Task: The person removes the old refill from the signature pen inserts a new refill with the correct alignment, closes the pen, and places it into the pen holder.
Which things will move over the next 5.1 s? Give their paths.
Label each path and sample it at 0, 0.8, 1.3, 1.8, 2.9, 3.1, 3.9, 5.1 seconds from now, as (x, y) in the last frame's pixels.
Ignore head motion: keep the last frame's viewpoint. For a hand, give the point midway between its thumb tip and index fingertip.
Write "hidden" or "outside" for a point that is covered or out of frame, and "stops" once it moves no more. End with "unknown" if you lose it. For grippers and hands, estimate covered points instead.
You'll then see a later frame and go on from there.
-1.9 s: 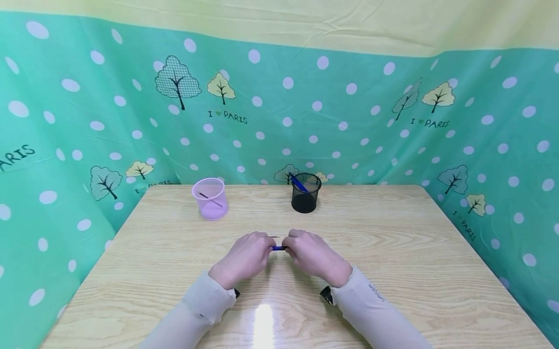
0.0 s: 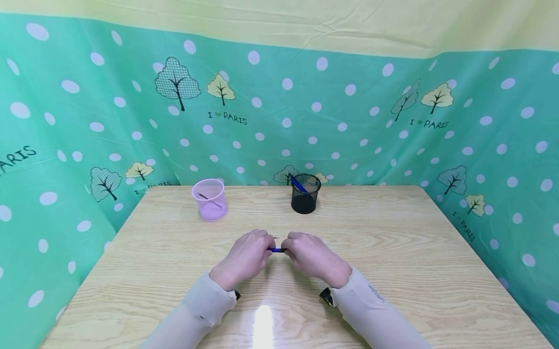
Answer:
blue and black signature pen: (277, 250) (277, 252) (276, 248) (277, 246) (274, 239) (274, 239) (276, 243) (280, 241)
left hand: (268, 253) (267, 254) (270, 250) (263, 249) (250, 241) (250, 241) (256, 239) (268, 241)
right hand: (280, 255) (280, 256) (283, 251) (285, 249) (286, 245) (287, 244) (287, 245) (278, 246)

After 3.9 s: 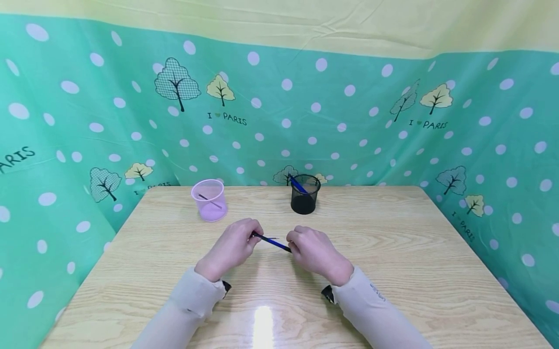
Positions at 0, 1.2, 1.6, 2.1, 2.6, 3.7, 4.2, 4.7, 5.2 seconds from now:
blue and black signature pen: (276, 243) (280, 242) (282, 241) (284, 240) (289, 233) (306, 213) (319, 203) (324, 200) (324, 198)
left hand: (256, 240) (267, 241) (268, 242) (270, 238) (267, 235) (271, 221) (279, 210) (282, 205) (286, 198)
right hand: (286, 246) (278, 246) (278, 245) (280, 243) (286, 238) (304, 216) (316, 209) (322, 206) (323, 205)

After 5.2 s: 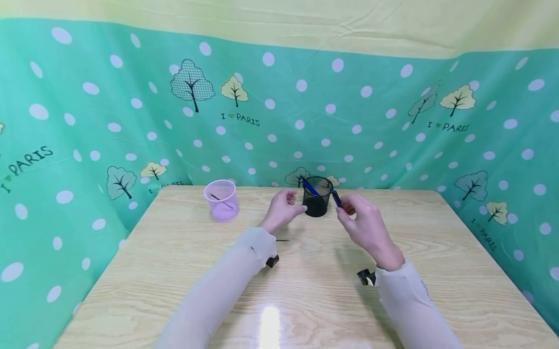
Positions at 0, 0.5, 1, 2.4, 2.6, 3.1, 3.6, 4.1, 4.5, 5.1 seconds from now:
blue and black signature pen: (338, 202) (338, 201) (339, 201) (338, 202) (336, 201) (338, 198) (338, 190) (336, 184) (331, 177) (328, 176)
left hand: (298, 200) (305, 197) (306, 193) (310, 192) stops

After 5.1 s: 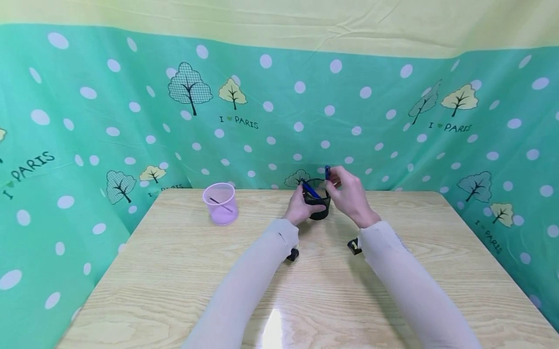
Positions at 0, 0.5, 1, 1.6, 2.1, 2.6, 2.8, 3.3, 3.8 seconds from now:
blue and black signature pen: (328, 178) (323, 181) (322, 184) (321, 187) (319, 189) (315, 191) stops
right hand: (324, 179) (320, 183) (319, 185) (317, 189) stops

